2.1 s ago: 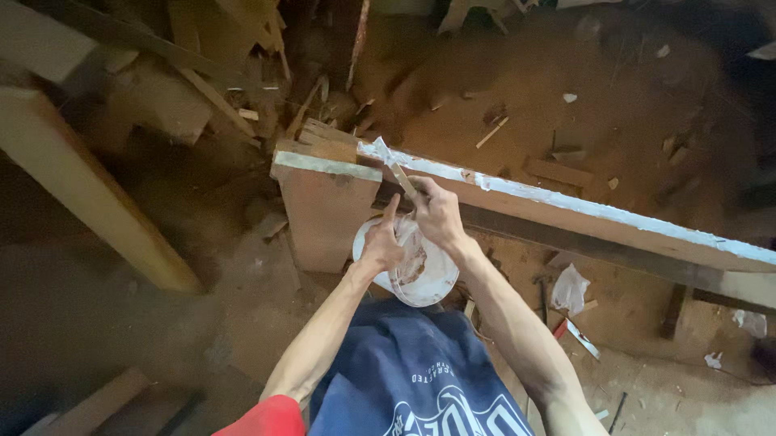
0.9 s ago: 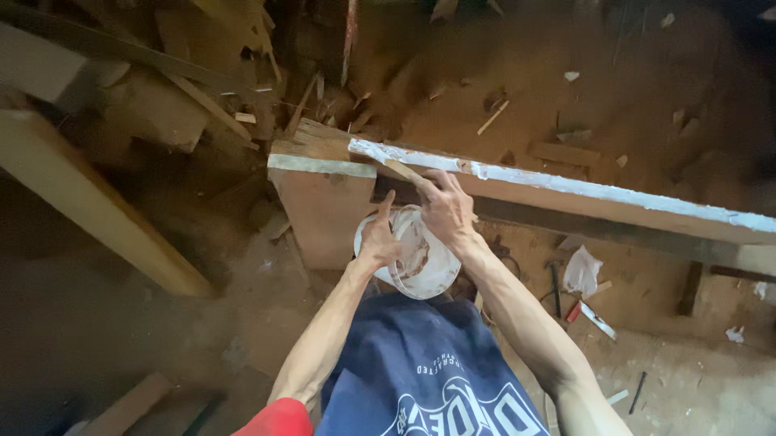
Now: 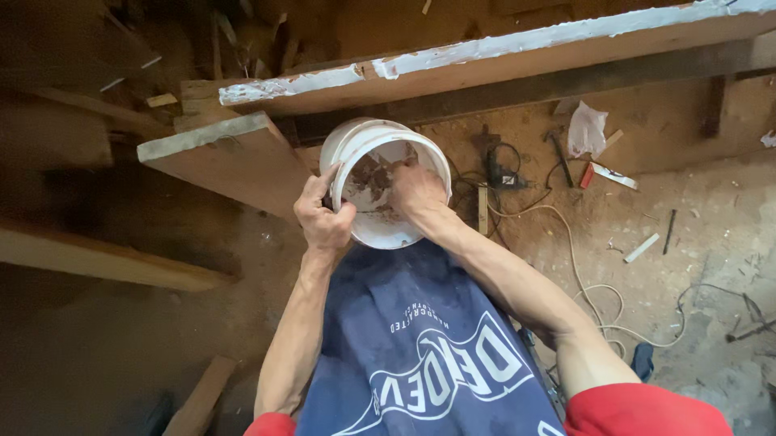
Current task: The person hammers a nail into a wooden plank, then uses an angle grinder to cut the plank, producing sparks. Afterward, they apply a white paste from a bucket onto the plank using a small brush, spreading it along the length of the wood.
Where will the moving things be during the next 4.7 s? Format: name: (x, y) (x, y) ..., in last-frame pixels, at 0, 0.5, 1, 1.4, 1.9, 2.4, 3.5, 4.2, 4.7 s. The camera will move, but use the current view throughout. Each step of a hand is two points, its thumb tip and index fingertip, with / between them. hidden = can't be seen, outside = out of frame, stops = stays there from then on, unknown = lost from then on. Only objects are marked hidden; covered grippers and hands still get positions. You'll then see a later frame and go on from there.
small wooden paste applicator stick: (410, 157) (407, 150) (394, 183) (323, 109) (302, 107) (364, 103) (408, 114) (433, 145) (406, 98)
left hand: (344, 202)/(339, 164) (346, 203)/(338, 165) (349, 195)/(335, 164) (355, 200)/(342, 170) (357, 197)/(344, 170) (359, 201)/(348, 172) (358, 198)/(344, 171) (349, 199)/(339, 166) (352, 191)/(337, 158)
right hand: (397, 189)/(403, 180) (396, 181)/(395, 164) (422, 197)/(417, 187) (358, 133)/(346, 117) (334, 126)/(316, 115) (390, 129)/(380, 116) (443, 144)/(433, 131) (459, 175)/(452, 162) (427, 133)/(423, 118)

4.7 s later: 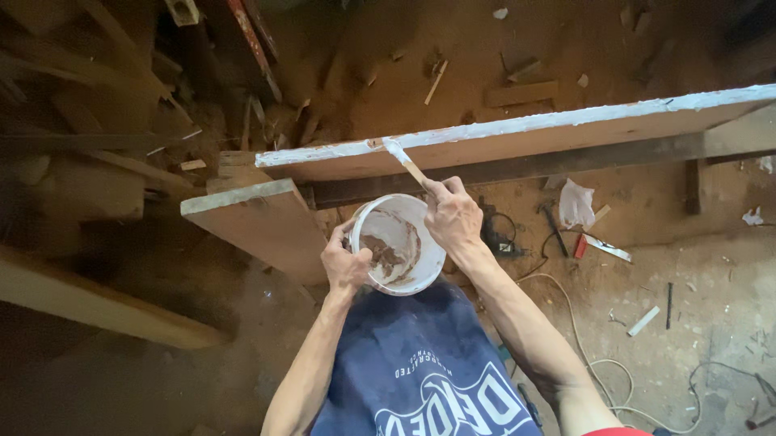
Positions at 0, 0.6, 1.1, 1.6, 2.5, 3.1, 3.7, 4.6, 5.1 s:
white plastic paste bucket: (396, 243) (410, 239) (404, 239) (401, 243) (443, 262) (496, 268) (514, 316) (504, 329) (504, 329)
small wooden paste applicator stick: (411, 167) (422, 171) (467, 155) (413, 172) (488, 302) (512, 330) (529, 350) (521, 328) (392, 222)
left hand: (363, 245)/(352, 216) (386, 219)/(372, 151) (375, 223)/(355, 150) (373, 230)/(344, 165) (415, 255)/(422, 229) (460, 270)/(476, 248) (490, 311)/(489, 288) (443, 335)/(438, 328) (319, 258)/(311, 250)
right hand: (429, 195)/(425, 183) (443, 199)/(435, 187) (486, 187)/(482, 172) (436, 191)/(432, 180) (468, 289)/(469, 276) (470, 302)/(473, 302) (530, 368)/(528, 363) (521, 345)/(517, 339) (412, 249)/(410, 236)

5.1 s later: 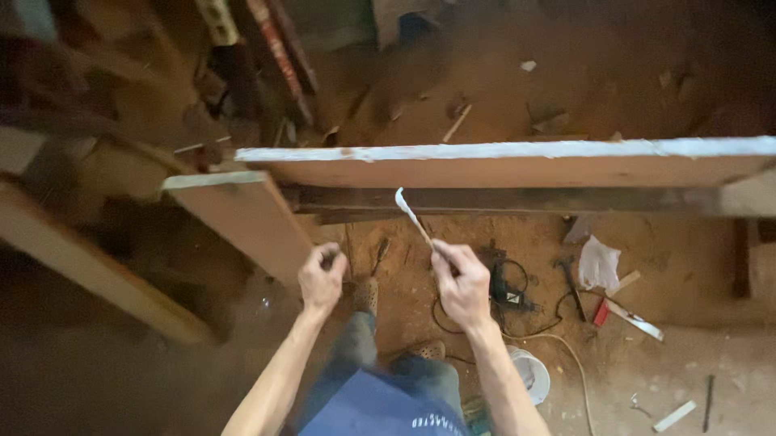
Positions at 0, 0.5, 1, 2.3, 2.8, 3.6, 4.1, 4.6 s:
small wooden paste applicator stick: (417, 223) (343, 174) (323, 169) (433, 182) (488, 182) (572, 184) (506, 181) (695, 174)
left hand: (341, 257)/(335, 248) (276, 192)/(245, 158) (285, 188)/(242, 139) (341, 178)/(339, 123) (358, 178)/(358, 118) (403, 176)/(409, 117) (416, 176)/(422, 119) (412, 173)/(432, 125)
right hand: (435, 255)/(435, 241) (364, 199)/(363, 188) (338, 194)/(340, 184) (431, 210)/(437, 198) (491, 211)/(495, 202) (570, 211)/(578, 202) (520, 205)/(517, 199) (690, 203)/(690, 201)

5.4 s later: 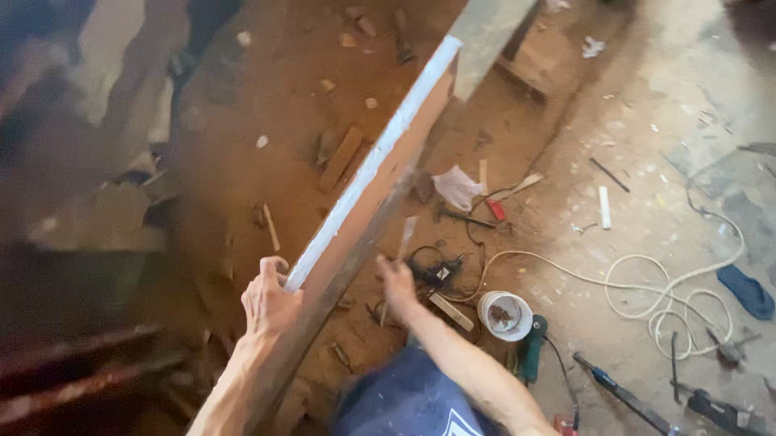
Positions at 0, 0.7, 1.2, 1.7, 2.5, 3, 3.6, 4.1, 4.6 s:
small wooden paste applicator stick: (398, 269) (510, 157) (539, 67) (515, 14) hidden hidden hidden (501, 128) (501, 128)
wooden plank with white-coated edge: (321, 260) (445, 133) (477, 98) (359, 183) stops
left hand: (295, 291)/(281, 265) (420, 128)/(397, 106) (458, 92)/(426, 75) (386, 124)/(364, 124) outside outside outside outside outside
right hand: (383, 257)/(383, 264) (436, 200)/(449, 208) (482, 146)/(492, 150) (507, 102)/(526, 95) (333, 322)/(323, 303) outside outside outside outside/(336, 426)

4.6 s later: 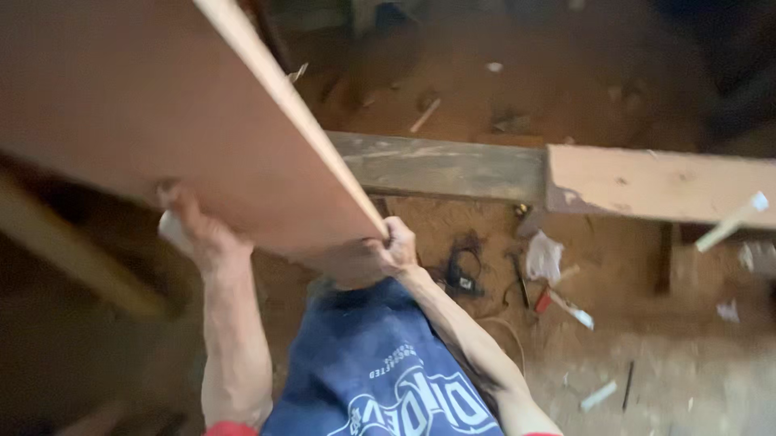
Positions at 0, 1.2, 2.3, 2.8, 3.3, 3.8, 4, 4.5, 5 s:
wooden plank with white-coated edge: (664, 185) (664, 185) (775, 248) (680, 242) stops
bare wooden plank: (206, 139) (322, 170) (410, 168) (393, 172) (439, 172) (433, 165) (434, 171) (425, 167) (444, 165)
left hand: (178, 193)/(154, 162) (336, 173)/(313, 138) (418, 172)/(409, 152) (442, 174)/(415, 154) (388, 141)/(388, 137) (394, 136)/(394, 137) (394, 141)/(395, 140) (406, 145)/(401, 149) (432, 169)/(418, 146)
right hand: (361, 242)/(376, 233) (355, 166)/(385, 151) (692, 270)/(663, 260) (667, 255)/(658, 270) (454, 173)/(479, 139) (460, 168)/(475, 152) (464, 171)/(476, 154) (477, 173)/(486, 158) (529, 208)/(548, 215)

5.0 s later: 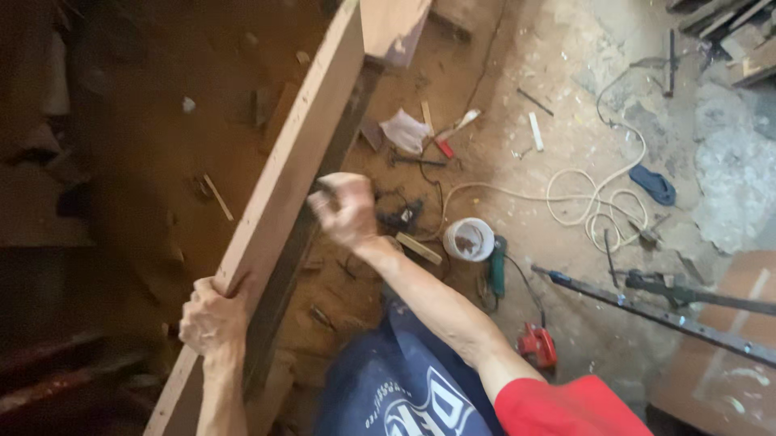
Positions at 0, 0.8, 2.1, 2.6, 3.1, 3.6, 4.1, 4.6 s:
bare wooden plank: (252, 248) (255, 266) (300, 208) stops
left hand: (246, 279)/(213, 290) (247, 304)/(212, 325) (388, 329)/(387, 314) (464, 314)/(464, 292) (454, 313)/(451, 301) (446, 340)/(440, 324) (409, 361)/(406, 353) (392, 396)/(375, 384)
right hand: (313, 200)/(326, 182) (384, 78)/(390, 87) (503, 310)/(502, 311) (477, 301)/(476, 302) (480, 293)/(480, 291) (461, 315)/(456, 312) (521, 384)/(517, 381) (523, 332)/(522, 334)

